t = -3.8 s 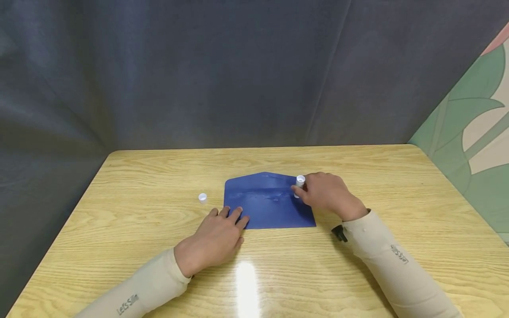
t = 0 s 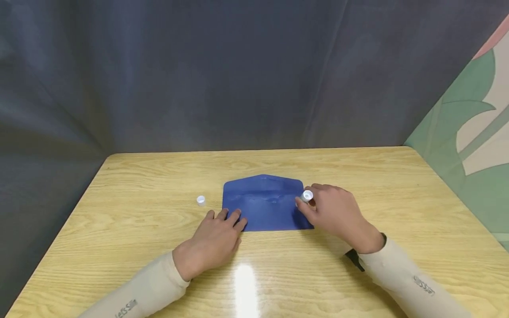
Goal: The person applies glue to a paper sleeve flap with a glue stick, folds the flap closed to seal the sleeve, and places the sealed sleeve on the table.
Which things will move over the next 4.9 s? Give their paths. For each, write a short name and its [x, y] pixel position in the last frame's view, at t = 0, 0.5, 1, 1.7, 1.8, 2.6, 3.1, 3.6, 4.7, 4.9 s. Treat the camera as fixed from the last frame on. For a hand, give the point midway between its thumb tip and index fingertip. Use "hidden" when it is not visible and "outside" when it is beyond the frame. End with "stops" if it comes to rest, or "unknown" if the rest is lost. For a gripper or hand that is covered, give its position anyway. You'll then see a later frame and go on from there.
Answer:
green and white glue stick: [305, 199] [315, 205] [308, 211] stops
left hand: [250, 229] [249, 226] [248, 225] [250, 217] [247, 209] [252, 196] [249, 205] [247, 208] stops
right hand: [312, 206] [323, 209] [313, 213] [314, 211] [314, 211] stops

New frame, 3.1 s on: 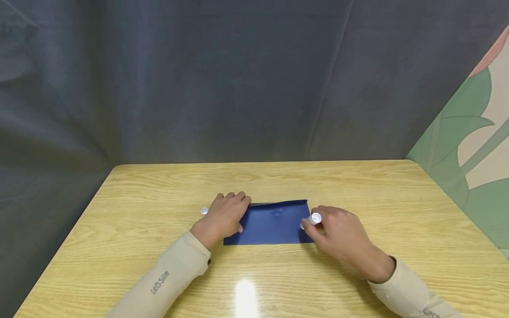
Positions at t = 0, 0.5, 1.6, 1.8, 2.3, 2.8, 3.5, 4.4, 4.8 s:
left hand: [252, 217] [250, 221] [249, 220] [249, 221] [248, 216] [249, 220] [255, 219] [259, 222] [261, 221]

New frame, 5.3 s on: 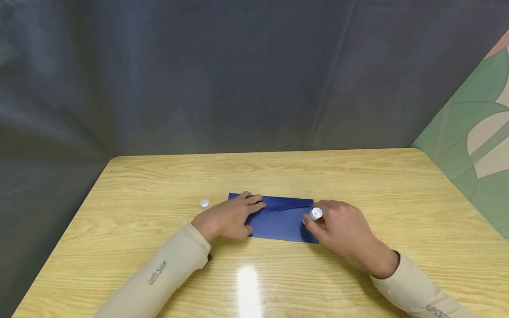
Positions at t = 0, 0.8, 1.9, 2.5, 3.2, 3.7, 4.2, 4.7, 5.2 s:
green and white glue stick: [313, 216] [312, 218] [312, 218] [313, 217] [312, 217] [313, 217] [313, 217] [314, 217] [325, 218]
left hand: [264, 214] [266, 218] [274, 215] [277, 219] [281, 217] [285, 213] [291, 215] [294, 217] [298, 213]

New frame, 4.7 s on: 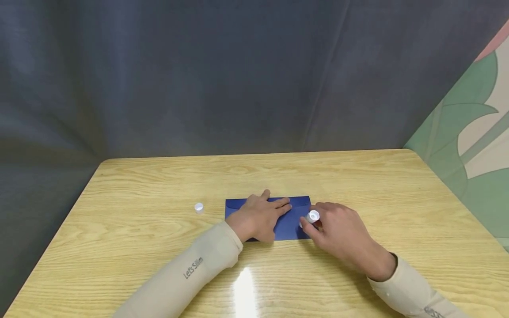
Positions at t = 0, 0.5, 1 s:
green and white glue stick: [310, 219] [321, 221] [320, 222]
left hand: [289, 219] [294, 215] [301, 214]
right hand: [315, 226] [326, 228] [326, 229]

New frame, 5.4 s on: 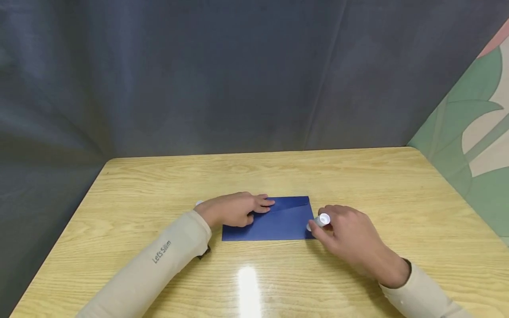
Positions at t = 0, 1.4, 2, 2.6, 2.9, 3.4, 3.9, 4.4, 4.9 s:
left hand: [268, 212] [256, 216] [255, 216] [255, 219] [250, 214] [249, 213] [259, 220] [257, 213] [263, 211]

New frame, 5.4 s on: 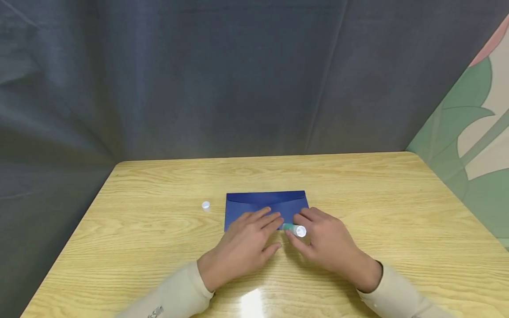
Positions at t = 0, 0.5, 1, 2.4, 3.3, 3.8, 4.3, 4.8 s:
green and white glue stick: [292, 229] [277, 237] [273, 235] [272, 226] stops
left hand: [287, 232] [280, 234] [279, 236] [277, 232] [273, 231] stops
right hand: [297, 231] [278, 239] [289, 235] [296, 227] [289, 230] stops

